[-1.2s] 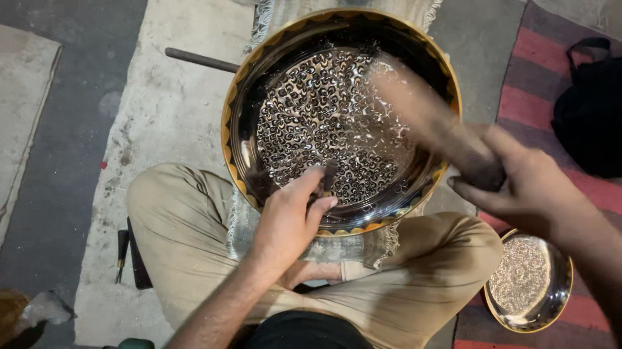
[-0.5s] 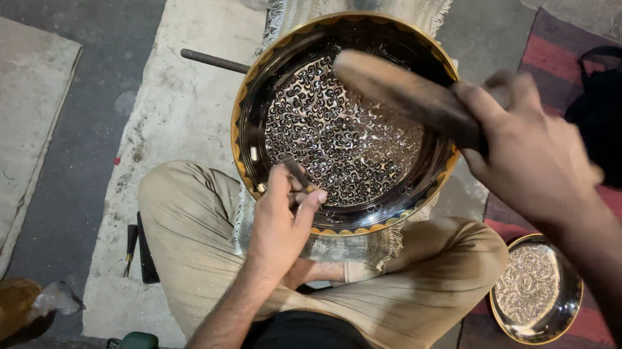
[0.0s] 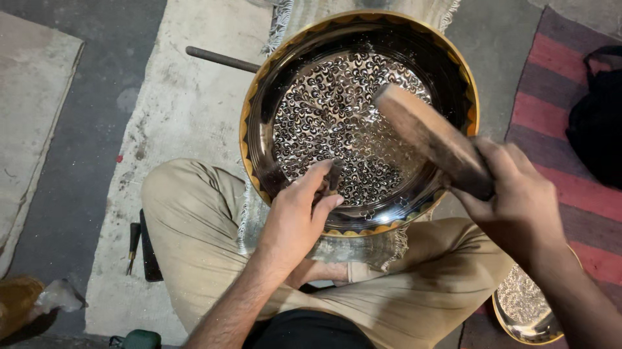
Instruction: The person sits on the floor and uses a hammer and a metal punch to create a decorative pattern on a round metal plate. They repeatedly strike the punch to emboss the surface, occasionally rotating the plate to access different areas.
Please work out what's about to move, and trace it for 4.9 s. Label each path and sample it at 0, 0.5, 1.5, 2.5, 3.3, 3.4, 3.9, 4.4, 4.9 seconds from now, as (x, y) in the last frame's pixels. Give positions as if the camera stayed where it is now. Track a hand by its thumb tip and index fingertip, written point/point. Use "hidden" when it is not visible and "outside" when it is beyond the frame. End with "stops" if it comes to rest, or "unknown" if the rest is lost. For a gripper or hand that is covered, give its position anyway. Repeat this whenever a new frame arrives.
wooden mallet stick: (437, 142) (408, 131) (393, 134) (443, 125) (442, 273) (425, 276) (433, 257) (435, 198) (424, 162)
small dark metal punch: (332, 180) (330, 177) (314, 186) (348, 182) (375, 222) (377, 229) (351, 191) (357, 189) (350, 183)
left hand: (338, 196)/(330, 161) (336, 195)/(323, 161) (339, 198)/(315, 186) (356, 201)/(348, 165) (355, 231)/(388, 217) (351, 232)/(386, 228) (342, 213)/(353, 180) (348, 208)/(359, 179) (344, 204)/(345, 174)
right hand: (452, 184)/(472, 137) (450, 176)/(441, 112) (449, 140)/(420, 106) (469, 194)/(473, 142) (424, 296)/(452, 285) (417, 305)/(445, 289) (414, 295)/(446, 263) (437, 239)/(454, 202) (453, 208)/(451, 161)

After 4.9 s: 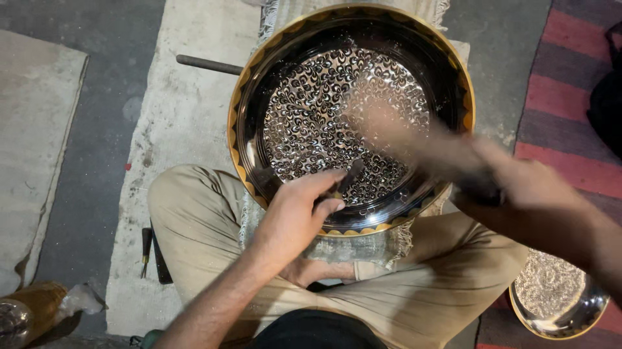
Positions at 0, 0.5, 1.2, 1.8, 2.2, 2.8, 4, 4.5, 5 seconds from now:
wooden mallet stick: (428, 153) (409, 149) (390, 142) (404, 128) (392, 131) (445, 160) (441, 245) (468, 232) (538, 110)
small dark metal punch: (348, 180) (336, 173) (309, 184) (316, 176) (320, 178) (349, 182) (372, 213) (328, 172) (323, 179)
left hand: (342, 202)/(343, 171) (334, 196)/(330, 166) (325, 200)/(308, 187) (332, 196)/(316, 178) (333, 198)/(320, 181) (346, 206)/(344, 172) (351, 229)/(378, 207) (319, 196)/(328, 160) (324, 210)/(325, 166)
right hand: (461, 201)/(458, 151) (440, 193)/(443, 140) (447, 163)/(410, 114) (459, 163)/(445, 103) (451, 170)/(432, 111) (464, 215)/(466, 166) (438, 286)/(464, 256) (422, 265)/(449, 246) (455, 170)/(495, 154)

